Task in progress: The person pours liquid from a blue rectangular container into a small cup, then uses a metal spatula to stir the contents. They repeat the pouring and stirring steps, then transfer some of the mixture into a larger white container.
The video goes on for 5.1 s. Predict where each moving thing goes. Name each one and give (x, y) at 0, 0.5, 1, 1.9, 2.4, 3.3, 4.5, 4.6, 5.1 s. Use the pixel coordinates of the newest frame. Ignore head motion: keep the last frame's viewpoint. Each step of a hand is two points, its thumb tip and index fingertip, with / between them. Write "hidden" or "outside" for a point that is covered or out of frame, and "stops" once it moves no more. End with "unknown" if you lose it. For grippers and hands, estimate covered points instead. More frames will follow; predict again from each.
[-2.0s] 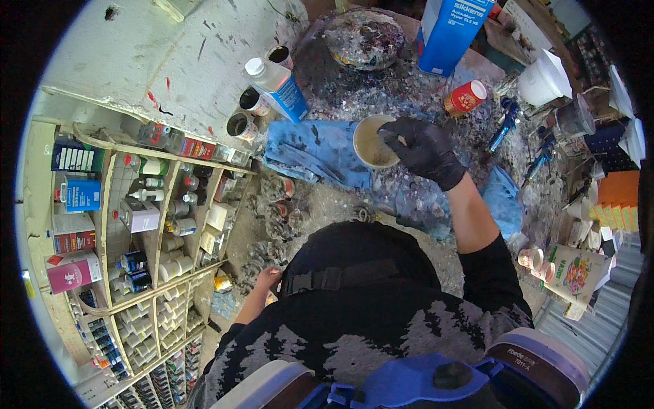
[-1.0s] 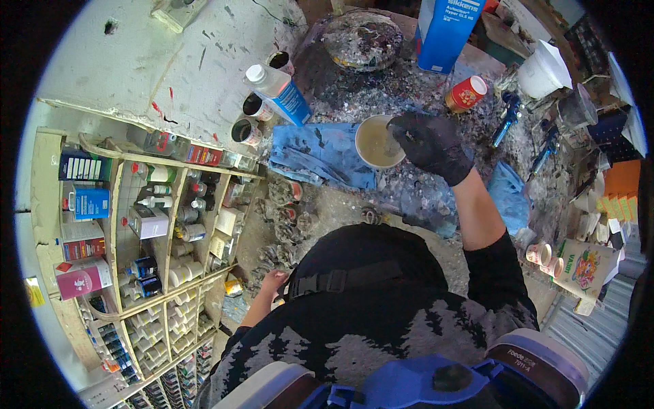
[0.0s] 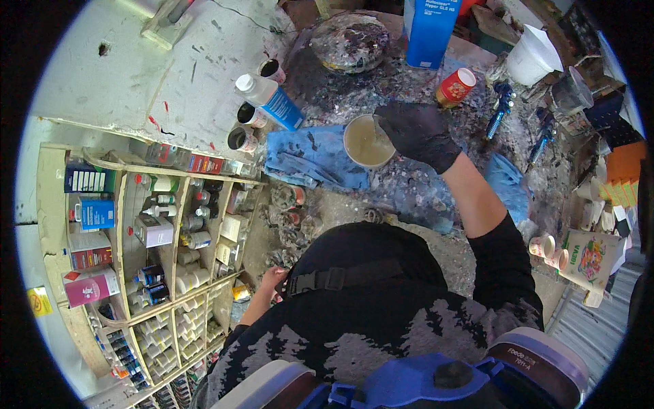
left hand: (285, 270)/(282, 270) (287, 267)/(286, 269) (293, 277)/(292, 279) (292, 277)/(291, 279) (293, 274)/(289, 276) (290, 275)/(288, 282) (292, 275)/(291, 276) (290, 275)/(287, 275) (300, 275)/(299, 273)
right hand: (385, 125)/(378, 118) (384, 124)/(378, 115) (382, 126)/(377, 119) (373, 135)/(369, 126) (373, 138)/(365, 129) (386, 123)/(384, 113) (379, 136)/(372, 125) (367, 133)/(361, 122) (370, 142)/(360, 131)

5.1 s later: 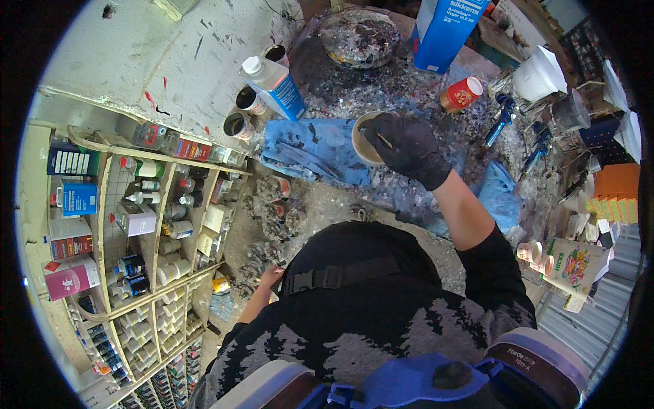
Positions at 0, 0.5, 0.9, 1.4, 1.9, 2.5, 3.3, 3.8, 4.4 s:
flat metal stirring spatula: (381, 139) (387, 141) (390, 135) (389, 129) (383, 127) (389, 126) (381, 130) (380, 138) (384, 132)
right hand: (377, 139)/(368, 127) (388, 134)/(386, 126) (394, 125)/(390, 116) (396, 121)/(391, 113) (387, 124)/(379, 113) (393, 122)/(389, 111) (379, 131)/(374, 121) (376, 137)/(369, 129) (379, 133)/(373, 120)

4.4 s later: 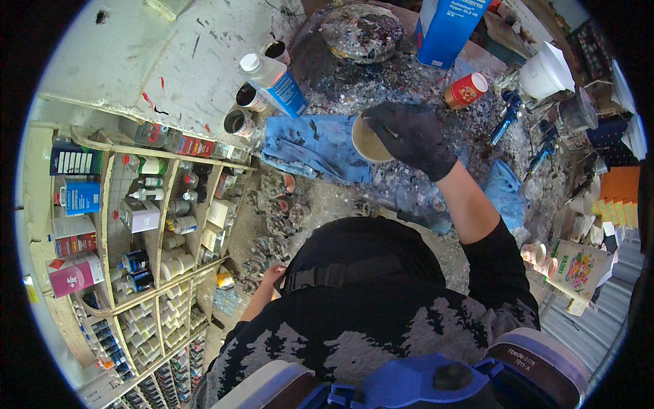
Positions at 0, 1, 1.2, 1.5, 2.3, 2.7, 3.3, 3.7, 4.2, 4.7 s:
flat metal stirring spatula: (385, 129) (384, 133) (386, 120) (385, 135) (391, 137) (394, 129) (398, 133) (373, 120) (381, 126) (379, 127)
left hand: (286, 267)/(285, 265) (276, 259)/(275, 259) (273, 254)/(271, 255) (275, 252)/(274, 251) (259, 229)/(258, 230) (268, 239)/(267, 238) (264, 227)/(260, 233) (274, 243)/(274, 244) (297, 259)/(296, 260) (294, 270)/(291, 270)
right hand: (380, 130)/(374, 117) (378, 134)/(368, 120) (393, 118)/(388, 110) (378, 133)/(371, 124) (400, 135)/(398, 123) (406, 123)/(407, 113) (409, 124)/(410, 114) (382, 121)/(377, 112) (372, 125)/(365, 117) (371, 129)/(363, 118)

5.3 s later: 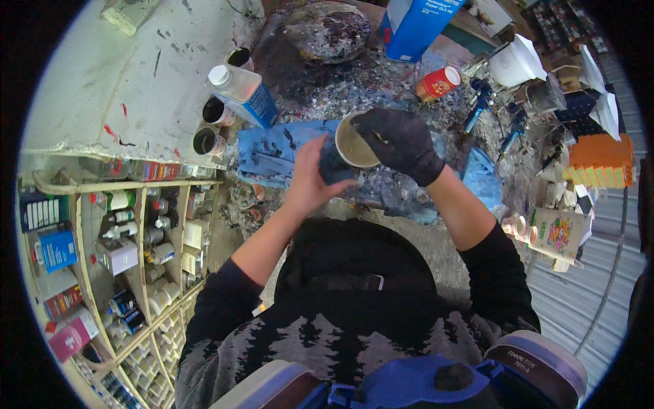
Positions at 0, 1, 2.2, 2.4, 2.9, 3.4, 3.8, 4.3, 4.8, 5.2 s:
cream plastic mixing cup: (359, 141) (362, 138) (407, 135) (455, 132) (489, 98) (538, 113) (510, 92) (491, 76) (535, 74) (522, 34)
flat metal stirring spatula: (376, 136) (373, 152) (413, 133) (474, 100) (502, 83) (553, 107) (543, 93) (523, 77) (535, 98) (532, 123)
left hand: (348, 179)/(329, 136) (367, 169)/(366, 128) (400, 169)/(391, 112) (434, 162)/(432, 101) (474, 114)/(478, 62) (514, 135)/(520, 87) (491, 108)/(501, 61) (479, 91)/(478, 44) (515, 95)/(518, 55) (514, 53)/(512, 19)
right hand: (367, 135)/(360, 125) (371, 157)/(367, 145) (424, 131)/(424, 119) (492, 96)/(491, 85) (531, 85)/(523, 86) (579, 120)/(570, 115) (565, 99)/(557, 97) (545, 86)/(537, 84) (550, 123)/(546, 118) (548, 149)/(545, 148)

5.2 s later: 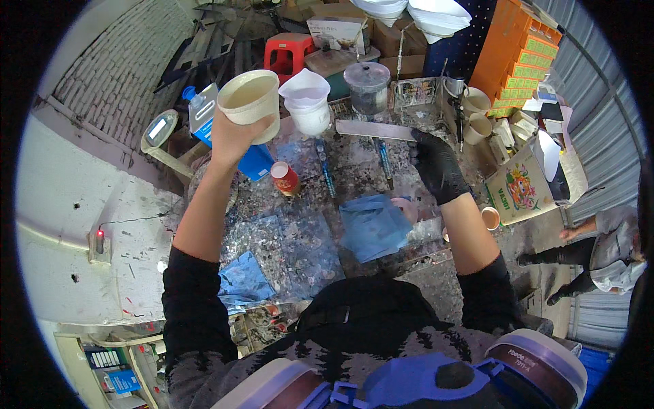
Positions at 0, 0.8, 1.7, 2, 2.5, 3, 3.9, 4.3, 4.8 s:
cream plastic mixing cup: (250, 105) (257, 102) (252, 100) (251, 98) (252, 95) (251, 90) (257, 81) (258, 83) (260, 86)
flat metal stirring spatula: (376, 130) (396, 142) (398, 145) (398, 146) (398, 147) (396, 150) (395, 153) stops
left hand: (273, 118)/(254, 89) (271, 119)/(250, 90) (261, 117)/(241, 90) (258, 116)/(237, 87) (257, 113)/(237, 83) (255, 111)/(236, 80) (254, 104)/(239, 70) (255, 106)/(240, 72) (256, 109)/(239, 76)
right hand: (417, 132)/(413, 135) (435, 147)/(426, 145) (434, 151)/(429, 148) (433, 151)/(428, 148) (434, 153)/(429, 151) (432, 156)/(426, 151) (429, 163)/(424, 155) (430, 163)/(424, 159) (431, 163)/(427, 160)

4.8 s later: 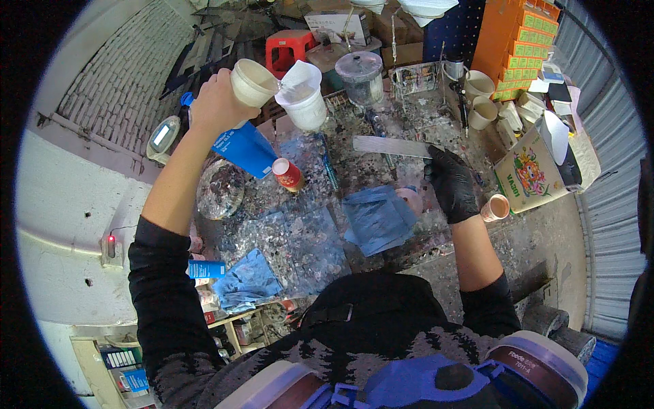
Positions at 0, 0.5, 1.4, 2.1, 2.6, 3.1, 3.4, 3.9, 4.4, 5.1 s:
cream plastic mixing cup: (252, 86) (246, 102) (237, 249) (197, 182) (194, 188) stops
flat metal stirring spatula: (392, 147) (390, 156) (223, 238) (185, 178) stops
large blue rectangular Sikkens can: (236, 141) (236, 141) (236, 141) (236, 141) (236, 141) (236, 141) (236, 141) (238, 123) (177, 194) (327, 337)
small blue can cap: (187, 99) (187, 99) (187, 99) (187, 99) (187, 99) (187, 99) (187, 99) (184, 93) (83, 186) (247, 350)
left hand: (251, 109)/(231, 79) (262, 112)/(249, 93) (264, 261)/(238, 232) (217, 178)/(198, 184) (205, 131)/(191, 127) (207, 129)/(196, 126) (245, 220)/(249, 235) (251, 345)/(250, 344) (196, 311)/(186, 306) (242, 340)/(261, 341)
right hand: (433, 151)/(429, 148) (431, 167)/(424, 160) (259, 210)/(255, 193) (338, 260)/(341, 248) (348, 267)/(348, 256) (350, 269)/(352, 256) (267, 188)/(277, 163) (230, 120)/(252, 86) (191, 198)/(182, 130) (362, 368)/(341, 330)

